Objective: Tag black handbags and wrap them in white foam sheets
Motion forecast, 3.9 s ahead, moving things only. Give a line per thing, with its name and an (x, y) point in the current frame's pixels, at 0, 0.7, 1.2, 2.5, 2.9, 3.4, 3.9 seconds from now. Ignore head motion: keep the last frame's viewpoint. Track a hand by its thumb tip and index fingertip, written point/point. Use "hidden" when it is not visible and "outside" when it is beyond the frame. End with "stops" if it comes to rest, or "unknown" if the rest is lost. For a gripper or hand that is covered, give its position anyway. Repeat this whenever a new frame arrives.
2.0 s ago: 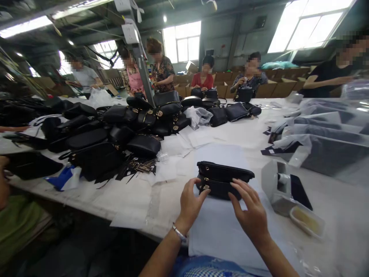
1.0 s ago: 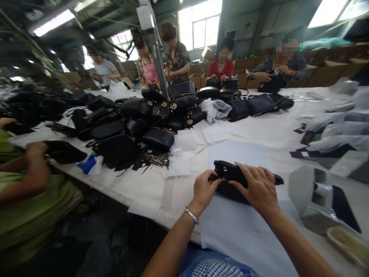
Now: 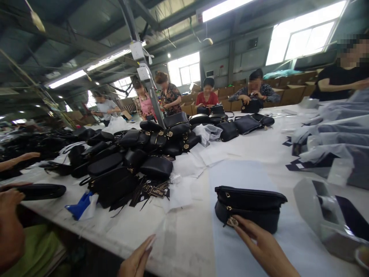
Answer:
small white foam sheet: (193, 253) (293, 245) (244, 226) (228, 227) (224, 224) (223, 221) (223, 219)
right hand: (236, 228)/(233, 217) (295, 257)/(287, 250) (244, 224)/(233, 223) (235, 224)/(230, 220) (228, 222)/(231, 229) (223, 217)/(224, 229) (224, 219)/(222, 226)

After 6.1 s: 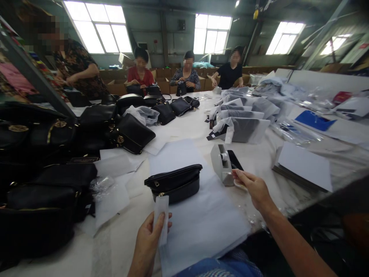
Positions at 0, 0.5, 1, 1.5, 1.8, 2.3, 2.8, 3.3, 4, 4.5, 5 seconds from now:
small white foam sheet: (161, 218) (161, 216) (159, 221) (160, 224) (158, 227) (162, 227) (161, 226) (162, 224) stops
piece of clear tape: (232, 172) (230, 183) (164, 212) (164, 208) hidden hidden hidden hidden hidden hidden hidden
piece of clear tape: hidden hidden hidden hidden hidden hidden hidden hidden (231, 166) (230, 184) (183, 225)
left hand: (165, 212)/(168, 212) (164, 211)/(167, 211) (164, 214)/(167, 216) (161, 219)/(167, 218) (161, 220)/(169, 219) (163, 221)/(171, 222) (166, 219)/(170, 218) (160, 235)/(170, 227) (168, 230)/(167, 226) (167, 231)/(167, 227) (165, 232)/(169, 228)
right hand: (237, 170)/(233, 170) (229, 180)/(229, 183) (164, 209)/(168, 221) (163, 206)/(172, 216) (165, 211)/(170, 219) (161, 213)/(166, 220) (161, 214)/(161, 218) (162, 210)/(162, 217) (232, 166)/(231, 168) (232, 183)/(231, 182) (187, 231)/(184, 233)

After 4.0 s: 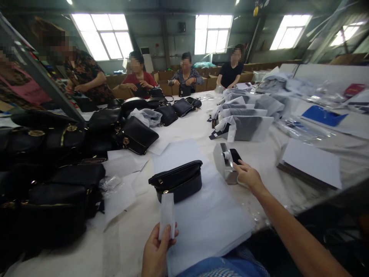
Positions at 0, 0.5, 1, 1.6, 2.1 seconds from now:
piece of clear tape: (233, 164) (233, 182) (186, 219) (173, 226) hidden
right hand: (234, 164)/(233, 166) (234, 180)/(233, 179) (189, 225)/(187, 227) (170, 224)/(176, 231) (173, 227)/(168, 229)

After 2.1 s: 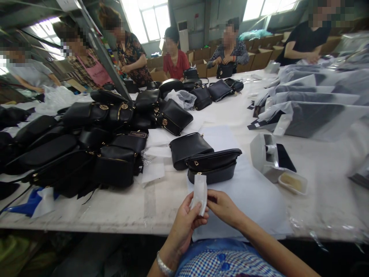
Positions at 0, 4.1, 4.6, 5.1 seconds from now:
black zippered handbag: (213, 167) (197, 159) stops
black hang tag with string: hidden hidden (56, 175) (190, 193)
left hand: (201, 201)/(199, 192) (78, 200)/(76, 199) (55, 164)/(61, 164) (191, 193)/(199, 185)

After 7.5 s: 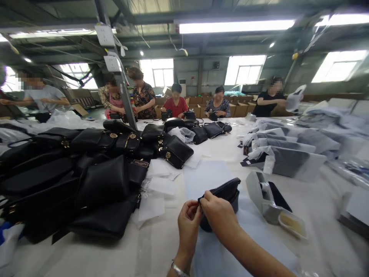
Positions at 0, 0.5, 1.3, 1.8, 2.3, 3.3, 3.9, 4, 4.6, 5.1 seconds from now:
black hang tag with string: hidden hidden hidden hidden hidden (208, 218) (224, 223) (228, 216) (201, 210) (197, 211)
left hand: (201, 204)/(198, 202) (199, 203)/(195, 200) (190, 205)/(186, 201) (192, 207)/(188, 202) (197, 208)/(197, 207) (185, 211)/(185, 201) (188, 208)/(180, 194) (192, 207)/(185, 194) (194, 208)/(183, 194) (190, 206)/(178, 195)
right hand: (206, 203)/(205, 208) (204, 202)/(201, 205) (214, 215)/(207, 206) (199, 209)/(195, 210) (200, 209)/(195, 212) (207, 219)/(196, 211) (228, 227)/(223, 214) (227, 221)/(226, 215) (203, 211)/(195, 194) (200, 213)/(189, 196)

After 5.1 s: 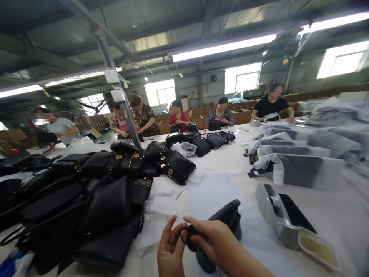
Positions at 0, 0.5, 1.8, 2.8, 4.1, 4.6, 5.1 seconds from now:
black zippered handbag: (222, 227) (222, 227) (228, 239) (232, 215) (241, 236) (236, 233) (231, 221)
small white foam sheet: outside outside (223, 266) hidden hidden hidden hidden
black hang tag with string: (193, 237) (185, 243) hidden (176, 254) stops
left hand: (184, 231)/(174, 218) (181, 243)/(176, 229) (200, 269)/(198, 233) (233, 253)/(234, 229) (229, 249)/(230, 228) (225, 240)/(223, 219) (228, 245)/(222, 222)
right hand: (195, 240)/(183, 220) (206, 223)/(199, 205) (249, 236)/(228, 225) (265, 265)/(246, 239) (316, 241)/(313, 230) (279, 220)/(272, 209) (220, 189)/(218, 184)

